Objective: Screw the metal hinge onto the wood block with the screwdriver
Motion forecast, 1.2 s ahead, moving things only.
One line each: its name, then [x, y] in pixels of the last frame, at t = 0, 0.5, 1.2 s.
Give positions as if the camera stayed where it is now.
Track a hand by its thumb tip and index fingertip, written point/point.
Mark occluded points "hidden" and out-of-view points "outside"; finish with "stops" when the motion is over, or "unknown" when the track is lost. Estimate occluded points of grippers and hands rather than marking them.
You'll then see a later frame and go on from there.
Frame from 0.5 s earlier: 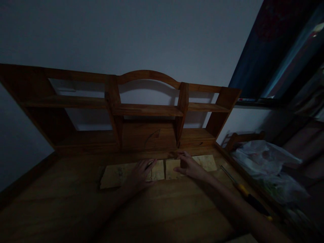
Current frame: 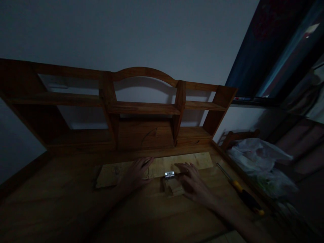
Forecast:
long wooden plank: [155, 168] [156, 168] [193, 156]
small wood block with metal hinge: [174, 186] [174, 186] [211, 171]
left hand: [151, 177]/[154, 158] [151, 177]/[153, 158] [190, 166]/[186, 150]
right hand: [184, 189]/[179, 180] [231, 188]/[231, 175] [247, 204]/[247, 195]

